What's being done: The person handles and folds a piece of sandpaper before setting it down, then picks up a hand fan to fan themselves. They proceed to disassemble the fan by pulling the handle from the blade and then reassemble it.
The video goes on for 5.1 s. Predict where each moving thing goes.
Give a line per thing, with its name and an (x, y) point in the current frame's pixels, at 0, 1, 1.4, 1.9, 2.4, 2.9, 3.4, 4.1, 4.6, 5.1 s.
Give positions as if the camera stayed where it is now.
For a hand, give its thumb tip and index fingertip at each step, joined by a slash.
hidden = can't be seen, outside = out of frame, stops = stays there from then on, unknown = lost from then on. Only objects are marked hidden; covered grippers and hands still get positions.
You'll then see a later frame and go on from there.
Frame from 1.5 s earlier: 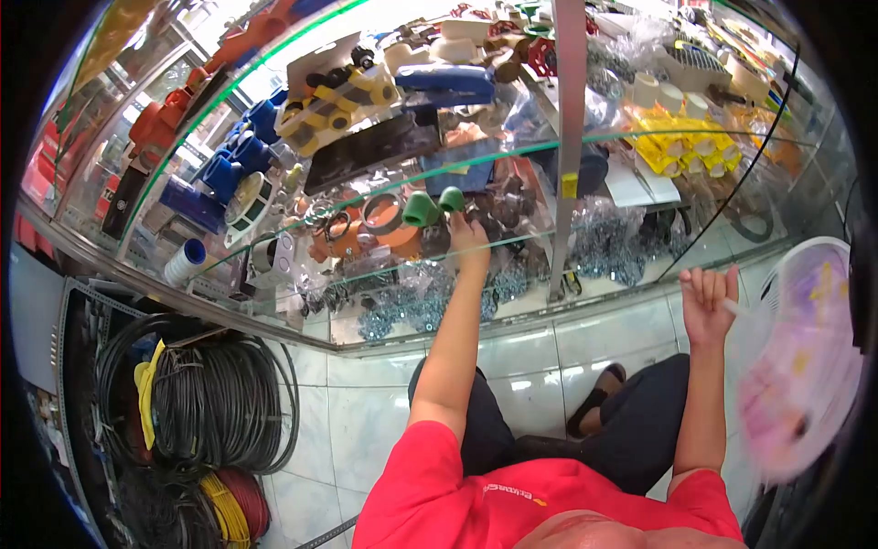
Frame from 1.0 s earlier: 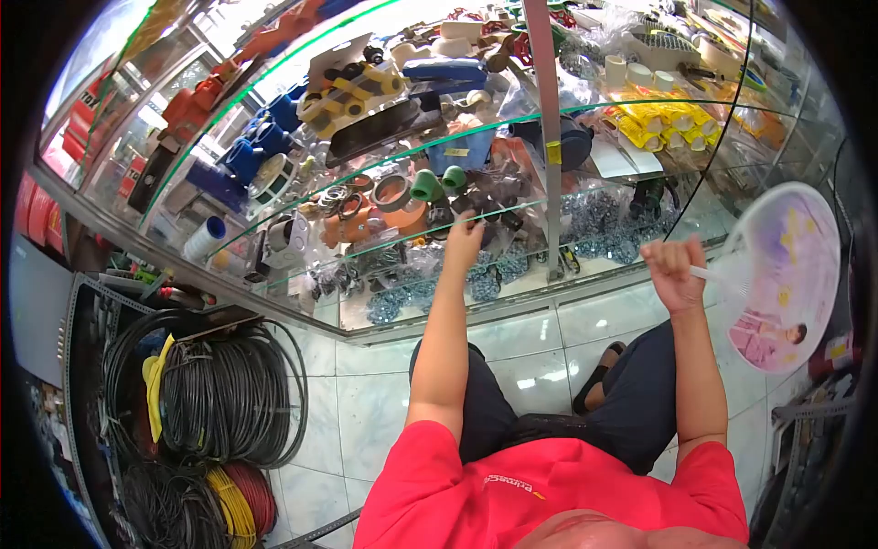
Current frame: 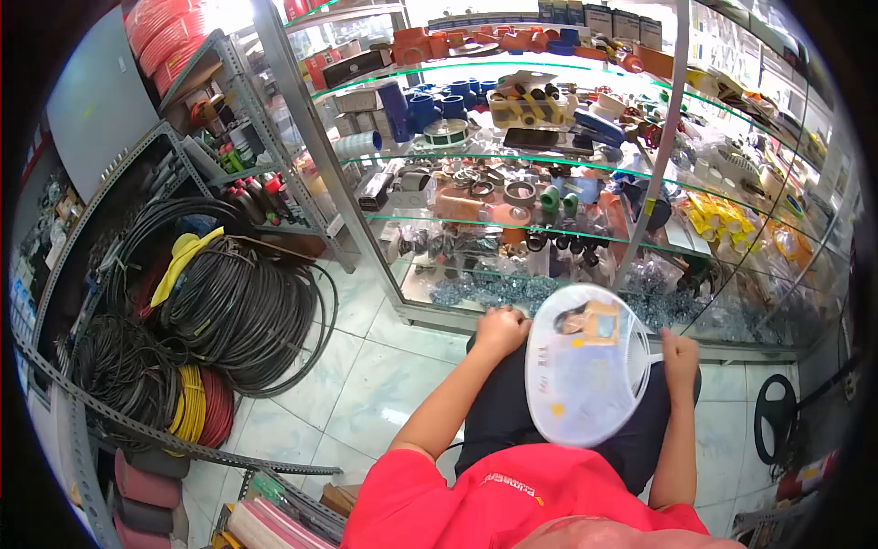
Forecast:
round plastic hand fan: (587, 365) (625, 345) (594, 365) (619, 350) (634, 326) (661, 317) (651, 336) (797, 419) (797, 373) (798, 413)
left hand: (528, 322)/(519, 320) (549, 332)/(538, 325) (579, 384)/(581, 376) (572, 397)/(570, 389) stops
right hand: (668, 332)/(669, 360) (722, 342)/(717, 373) (691, 340)/(688, 371) (715, 340)/(715, 363) (730, 330)/(722, 358) (756, 342)/(743, 358) (751, 341)/(733, 366) (749, 358)/(731, 392) (718, 379)/(707, 387) (744, 367)/(729, 397)

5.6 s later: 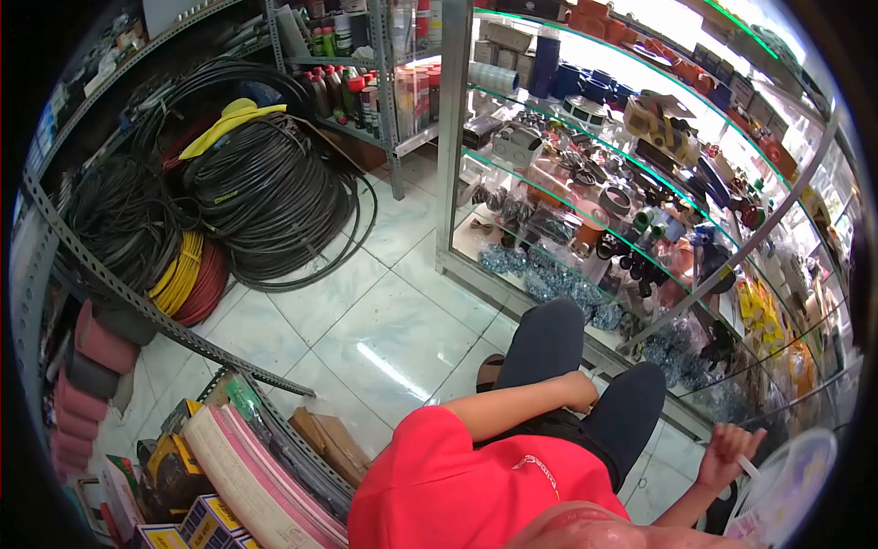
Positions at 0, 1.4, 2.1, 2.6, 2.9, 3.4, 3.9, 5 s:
round plastic hand fan: (785, 487) (771, 522) (647, 380) (679, 333) (662, 390) (717, 456) (733, 439) (729, 503)
left hand: (584, 414)/(590, 406) (586, 410)/(588, 405) (587, 412)/(592, 404) (579, 414)/(582, 403) (573, 402)/(570, 403) (582, 455)/(583, 449) (633, 491)/(633, 488) (629, 523)/(628, 525)
right hand: (762, 429)/(738, 457) (769, 432)/(744, 457) (719, 388)/(706, 408) (736, 331)/(730, 339) (719, 357)/(711, 369) (750, 458)/(738, 470) (759, 475)/(743, 489) (704, 540)/(701, 544)

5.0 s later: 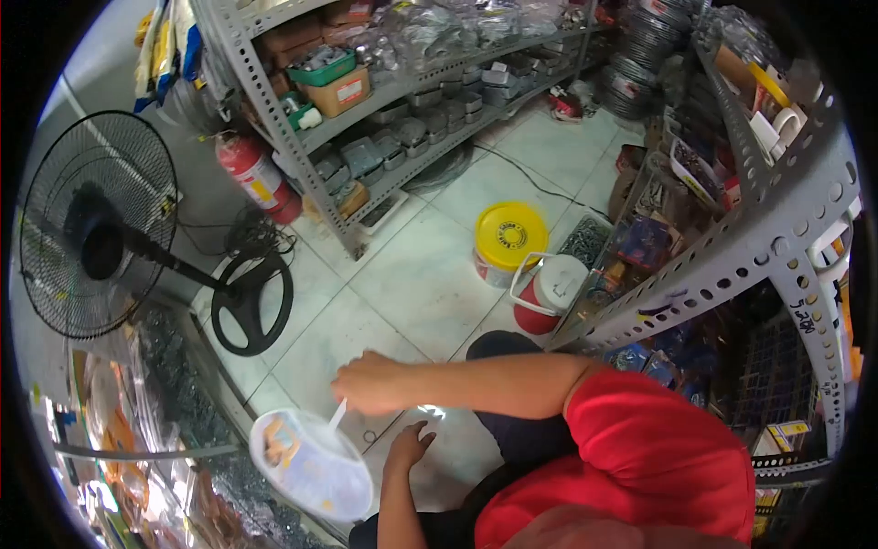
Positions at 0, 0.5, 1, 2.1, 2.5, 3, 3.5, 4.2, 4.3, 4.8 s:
round plastic hand fan: (313, 463) (301, 376) (319, 388) (329, 398) (329, 402) (317, 379) (313, 363) (358, 425) (350, 417) (356, 414)
left hand: (434, 435)/(425, 423) (433, 434)/(424, 423) (430, 433)/(422, 421) (432, 436)/(423, 424) (436, 438)/(426, 425) (476, 454)/(473, 446) (502, 484)/(515, 485) (484, 502)/(495, 498) (489, 494)/(497, 490) (507, 485)/(505, 476)
right hand: (356, 410)/(356, 396) (370, 361)/(370, 354) (374, 374)/(375, 366) (374, 386)/(376, 376) (373, 391)/(374, 381) (372, 371)/(375, 362) (373, 361)/(379, 353) (411, 400)/(410, 391) (400, 393)/(402, 384) (394, 392)/(401, 387)

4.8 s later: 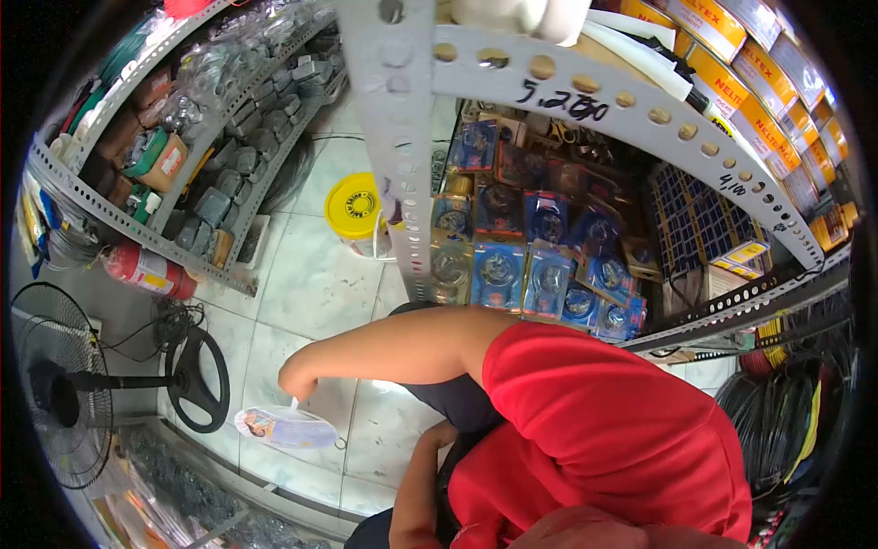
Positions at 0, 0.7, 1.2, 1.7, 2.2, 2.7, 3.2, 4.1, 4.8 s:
round plastic hand fan: (287, 428) (280, 432) (290, 460) (292, 473) (284, 480) (280, 483) (280, 470) (274, 478) (263, 455)
left hand: (468, 431)/(466, 424) (474, 434)/(474, 424) (306, 440)/(320, 421) (289, 458)/(292, 453) (287, 465)/(288, 459) (283, 470)/(283, 462) (287, 466)/(288, 460) (283, 477)/(284, 472) (271, 466)/(271, 459)
right hand: (306, 394)/(311, 387) (310, 412)/(318, 403) (347, 442)/(340, 437) (609, 141)/(623, 125) (648, 116)/(660, 101) (660, 107)/(673, 93) (558, 176)/(564, 163) (582, 276)/(589, 236) (568, 319)/(564, 289)

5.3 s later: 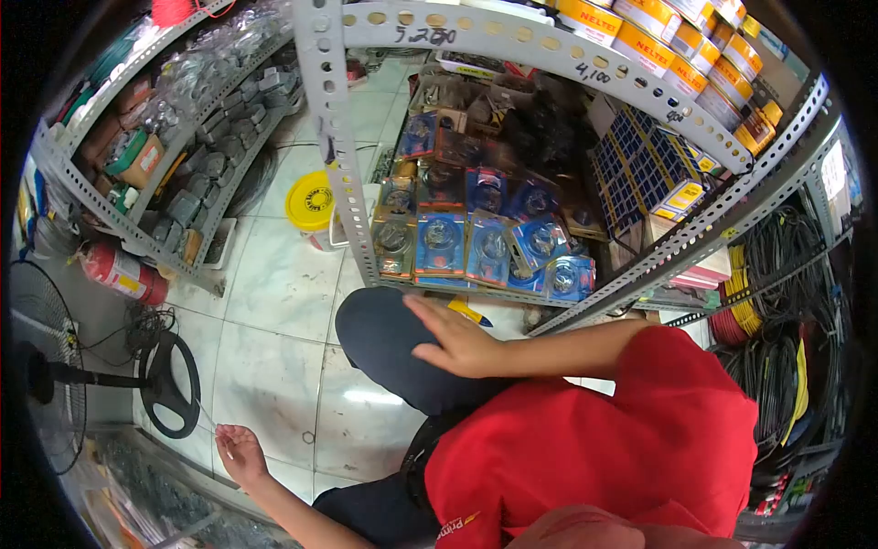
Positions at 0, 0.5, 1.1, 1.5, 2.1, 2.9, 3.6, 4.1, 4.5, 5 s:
round plastic hand fan: (219, 439) (224, 425) (217, 390) (185, 396) (210, 399) (203, 417) (227, 387) (218, 427) (207, 399) (216, 377)
left hand: (217, 437)/(217, 430) (230, 432)/(233, 425) (222, 415)/(235, 395) (221, 414)/(223, 396) (226, 412)/(234, 391) (214, 421)/(231, 405) (238, 417)/(231, 409) (216, 421)/(225, 415) (208, 425)/(212, 420) (251, 413)/(237, 401)
right hand: (420, 348)/(412, 301) (241, 426)/(240, 414) (240, 439)/(250, 440) (245, 429)/(247, 432) (248, 430)/(255, 432) (237, 438)/(251, 442) (233, 438)/(254, 441) (222, 421)/(236, 430) (225, 426)/(240, 431) (236, 440)/(258, 440)

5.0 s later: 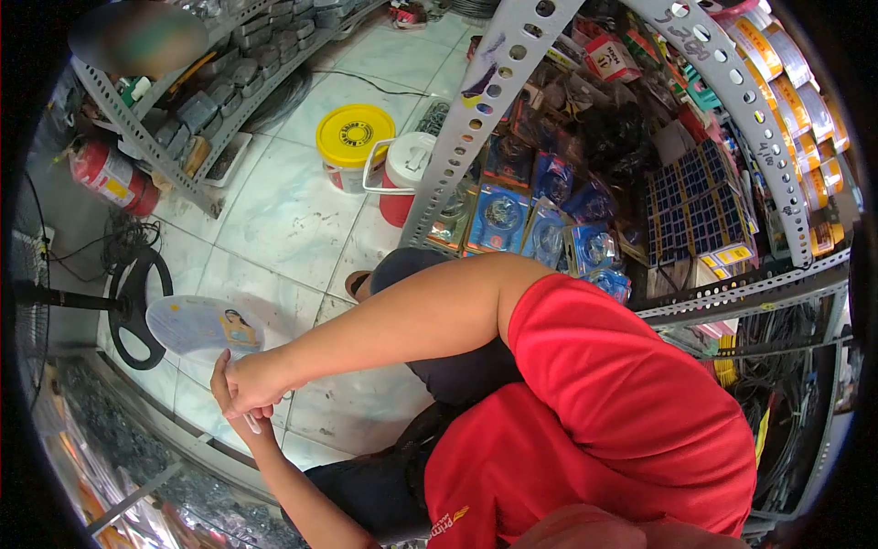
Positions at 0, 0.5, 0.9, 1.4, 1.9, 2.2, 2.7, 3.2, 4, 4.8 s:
round plastic hand fan: (206, 328) (266, 340) (262, 366) (247, 356) (281, 382) (286, 393) (297, 353) (263, 357) (210, 362) (199, 372)
left hand: (243, 377)/(226, 358) (253, 383)/(240, 364) (242, 377)/(240, 371) (231, 377)/(210, 366) (224, 382)/(229, 379) (219, 391)/(220, 385) (175, 426)/(173, 417) (177, 427)/(176, 417) (192, 408)/(192, 395) (183, 423)/(176, 405)
right hand: (227, 415)/(253, 415) (236, 425)/(238, 412) (189, 327)/(197, 315) (184, 313)/(196, 306) (186, 301)/(175, 268) (225, 345)/(213, 340) (212, 293)/(197, 300) (201, 286)/(182, 278) (180, 275)/(184, 233) (205, 271)/(217, 256)

